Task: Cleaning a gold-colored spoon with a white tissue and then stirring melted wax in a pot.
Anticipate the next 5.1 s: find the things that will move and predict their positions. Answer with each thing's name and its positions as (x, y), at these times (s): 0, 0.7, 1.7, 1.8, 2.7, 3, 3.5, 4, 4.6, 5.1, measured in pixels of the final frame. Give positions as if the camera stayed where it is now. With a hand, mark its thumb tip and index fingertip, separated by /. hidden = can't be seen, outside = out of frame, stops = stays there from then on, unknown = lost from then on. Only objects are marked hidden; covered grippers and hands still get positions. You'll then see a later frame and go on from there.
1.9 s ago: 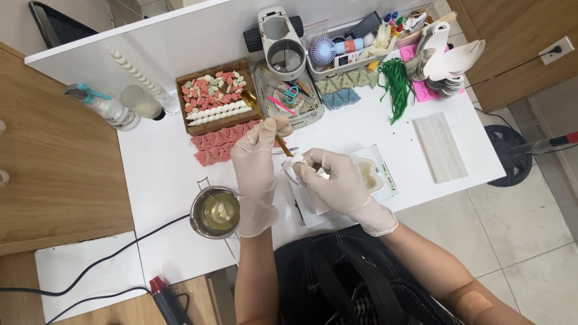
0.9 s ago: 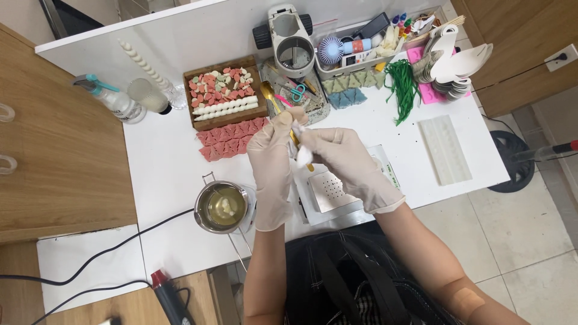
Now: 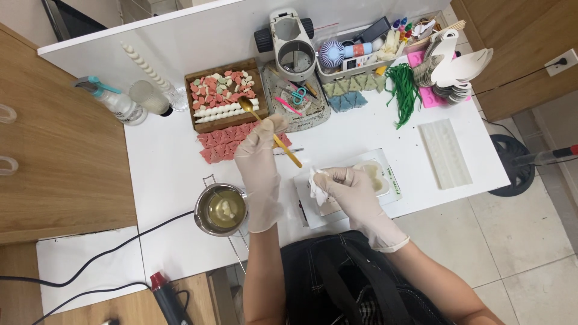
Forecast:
gold spoon: (271, 133) (310, 133) (319, 131) (326, 131) (317, 155) (322, 153) (327, 159) (329, 157) (346, 158) (352, 158)
white tissue: (317, 185) (335, 135) (314, 133) (320, 131) (381, 95) (346, 128) (384, 103) (351, 147) (346, 165) (360, 149)
left hand: (269, 124)/(281, 120) (308, 147)/(323, 140) (316, 156)/(314, 147) (320, 156)/(318, 148) (313, 175)/(321, 180) (316, 173)/(326, 179) (323, 183)/(320, 174) (324, 178)/(323, 177) (340, 184)/(340, 184) (348, 181)/(357, 189)
right hand: (319, 178)/(314, 183) (345, 141)/(340, 129) (325, 137)/(318, 130) (331, 133)/(322, 131) (383, 97)/(386, 90) (349, 129)/(346, 122) (385, 103)/(381, 97) (360, 142)/(355, 146) (347, 166)/(341, 161) (371, 141)/(363, 143)

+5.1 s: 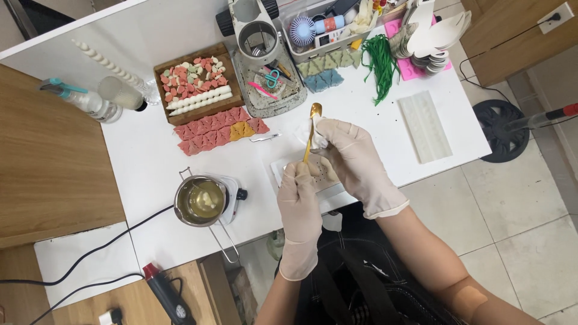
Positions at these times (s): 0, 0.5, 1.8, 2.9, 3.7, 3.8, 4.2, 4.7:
gold spoon: (308, 144) (360, 138) (352, 136) (302, 198) (289, 240) (301, 243) (326, 287) (338, 237)
white tissue: (314, 135) (365, 114) (362, 108) (327, 212) (381, 97) (374, 83) (315, 55) hidden
left hand: (304, 169)/(315, 176) (359, 159)/(358, 158) (372, 166)/(384, 165) (307, 209)/(304, 194) (269, 234)/(277, 225) (282, 240)/(287, 228) (315, 286)/(314, 273) (322, 245)/(321, 231)
right hand: (324, 126)/(318, 129) (364, 102)/(359, 104) (357, 96)/(350, 100) (324, 205)/(331, 209) (380, 96)/(377, 105) (375, 80)/(369, 81) (318, 55)/(318, 51) (340, 91)/(330, 64)

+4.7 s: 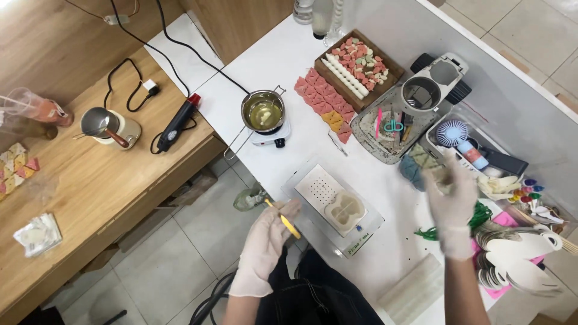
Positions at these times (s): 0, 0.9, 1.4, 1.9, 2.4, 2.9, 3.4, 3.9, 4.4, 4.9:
gold spoon: (283, 219) (281, 109) (287, 109) (283, 109) (284, 102) (289, 94) (284, 101) (291, 112) (294, 114) (294, 124)
left hand: (271, 206)/(283, 203) (246, 148)/(247, 149) (260, 136)/(267, 150) (254, 128)/(259, 142) (254, 127)/(260, 141) (254, 126)/(259, 141) stops
right hand: (424, 174)/(447, 151) (288, 113)/(286, 107) (284, 106)/(288, 105) (283, 109)/(286, 109) (284, 103)/(290, 102) (293, 97)/(294, 96) (287, 110)/(285, 96) (303, 106)/(301, 111) (298, 114)/(299, 114) (307, 126)/(302, 125)

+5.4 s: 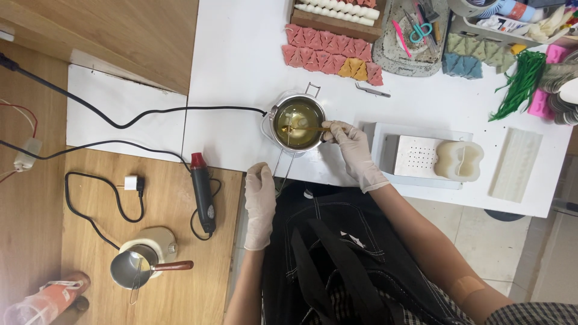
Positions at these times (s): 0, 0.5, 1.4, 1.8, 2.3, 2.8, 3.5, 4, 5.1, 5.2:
gold spoon: (313, 128) (316, 131) (328, 112) (322, 103) (310, 122) (307, 122) (317, 126) stops
metal tweezers: (373, 91) (373, 91) (373, 91) (373, 91) (373, 91) (373, 91) (373, 91) (373, 91) (346, 69) (345, 63)
left hand: (267, 169)/(267, 165) (323, 161)/(327, 157) (336, 163)/(339, 162) (332, 165)/(340, 164) (334, 166)/(342, 165) (339, 163)/(343, 162) (338, 125)/(339, 123) (336, 131)/(341, 125) (340, 132)/(343, 130) (340, 132)/(343, 129)
right hand: (333, 125)/(323, 126) (343, 128)/(331, 128) (338, 114)/(331, 105) (333, 102)/(331, 95) (331, 109)/(330, 109) (333, 111)/(330, 111) (350, 126)/(346, 129) (351, 130)/(348, 139) (348, 73)/(350, 64) (344, 69)/(343, 59)

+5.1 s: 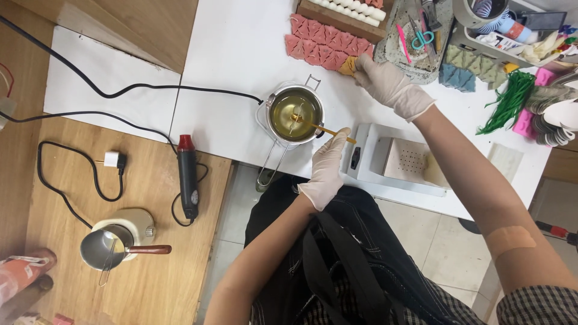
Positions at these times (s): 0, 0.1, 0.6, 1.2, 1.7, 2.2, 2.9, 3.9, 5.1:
gold spoon: (324, 129) (324, 128) (326, 127) (312, 114) (310, 112) (326, 126) (306, 127) (291, 135) (291, 135)
metal tweezers: (356, 73) (358, 66) (317, 119) hidden hidden (297, 116) (348, 106) (321, 108) (314, 109)
left hand: (344, 134)/(347, 132) (345, 133)/(347, 132) (345, 135)/(349, 133) (350, 149)/(354, 148) (360, 144)/(365, 143) (348, 133)/(352, 133) (314, 143)/(326, 149) (301, 175)/(316, 176) (300, 175)/(318, 175)
right hand: (358, 77)/(359, 68) (356, 72)/(356, 61) (322, 124)/(321, 114) (312, 127)/(308, 122) (305, 119)/(308, 114) (302, 117)/(302, 110) (337, 110)/(338, 99) (321, 110)/(319, 107) (316, 111)/(316, 105)

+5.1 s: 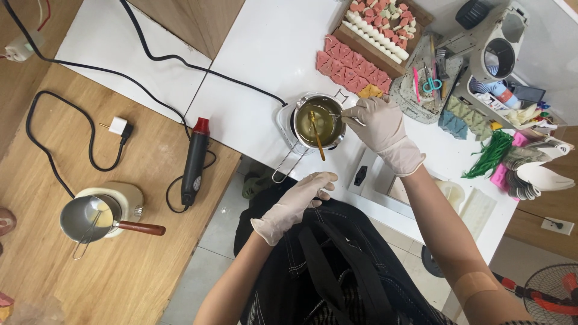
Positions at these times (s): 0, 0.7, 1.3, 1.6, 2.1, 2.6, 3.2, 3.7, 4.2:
left hand: (325, 176)/(337, 180) (295, 170)/(291, 159) (294, 173)/(288, 162) stops

